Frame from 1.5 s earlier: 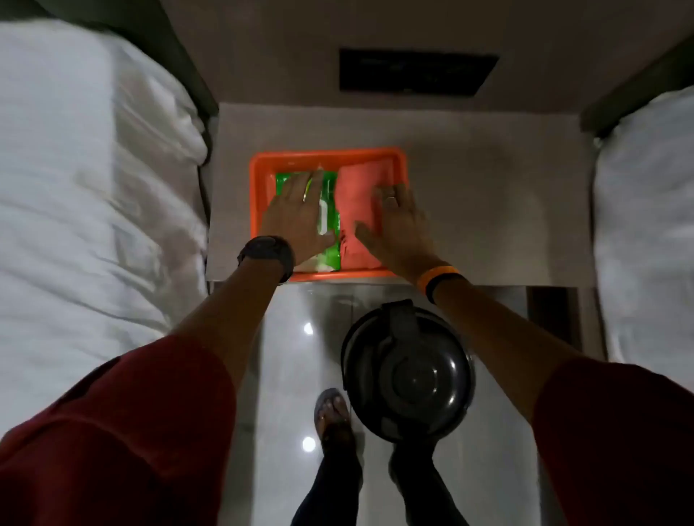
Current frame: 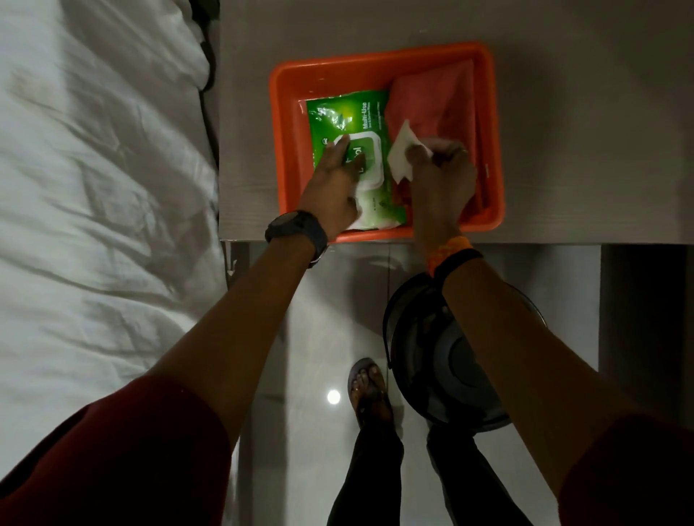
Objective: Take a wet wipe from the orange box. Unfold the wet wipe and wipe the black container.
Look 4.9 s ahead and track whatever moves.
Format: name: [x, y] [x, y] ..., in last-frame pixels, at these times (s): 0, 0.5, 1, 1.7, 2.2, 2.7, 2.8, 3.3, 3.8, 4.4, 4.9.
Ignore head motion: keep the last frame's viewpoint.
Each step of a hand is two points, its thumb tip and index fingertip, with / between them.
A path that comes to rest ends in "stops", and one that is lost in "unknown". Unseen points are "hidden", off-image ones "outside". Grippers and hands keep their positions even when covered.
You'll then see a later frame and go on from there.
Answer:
white wet wipe: [406, 152] [498, 248] [587, 331] [608, 346] [581, 343] [571, 351] [543, 354] [471, 332] [440, 303] [481, 306] [491, 368]
black pedal bin with lid: [461, 352] [461, 352] [461, 352] [461, 352] [461, 352] [437, 346] [430, 346] [415, 350] [401, 351] [417, 349] [425, 367]
left hand: [343, 198]/[352, 146] [477, 212]/[486, 194] [583, 338]/[581, 335] [598, 337]/[601, 338] [575, 319]/[576, 310] [512, 393]/[515, 372] [496, 388]/[501, 371] [437, 394]/[436, 387] [409, 391]/[392, 377] [462, 389]/[446, 365] [479, 317]/[446, 329]
right hand: [423, 164]/[425, 160] [522, 237]/[520, 230] [599, 340]/[604, 314] [601, 353]/[594, 340] [604, 348]/[579, 337] [571, 375]/[568, 353] [545, 378]/[541, 353] [473, 344]/[476, 323] [452, 310]/[442, 296] [485, 322]/[483, 311] [494, 394]/[487, 366]

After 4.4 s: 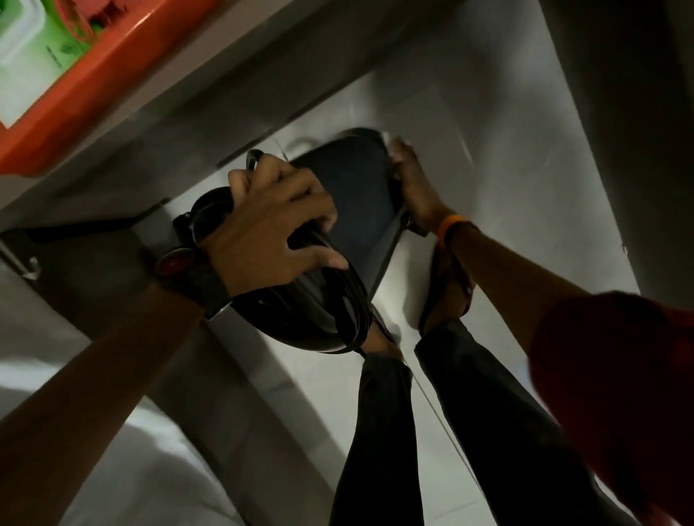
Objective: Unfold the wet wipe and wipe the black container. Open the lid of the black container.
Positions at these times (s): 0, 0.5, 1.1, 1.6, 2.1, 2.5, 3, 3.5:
white wet wipe: [387, 143] [406, 208] [420, 198] [405, 171] [442, 136] [414, 147] [448, 230] [487, 256]
black pedal bin with lid: [309, 239] [343, 253] [360, 266] [319, 229] [350, 209] [349, 202] [333, 196] [372, 212]
left hand: [350, 254]/[326, 236] [342, 147]/[305, 189] [379, 214]/[353, 240] [384, 169]/[366, 171] [324, 142]/[312, 179] [333, 121]/[315, 156] [420, 272]/[407, 201] [437, 309]/[443, 231]
right hand: [397, 158]/[398, 148] [420, 238]/[403, 208] [446, 203]/[419, 197] [419, 182]/[406, 170] [450, 159]/[448, 139] [422, 178]/[415, 154] [451, 228]/[448, 232] [495, 242]/[490, 239]

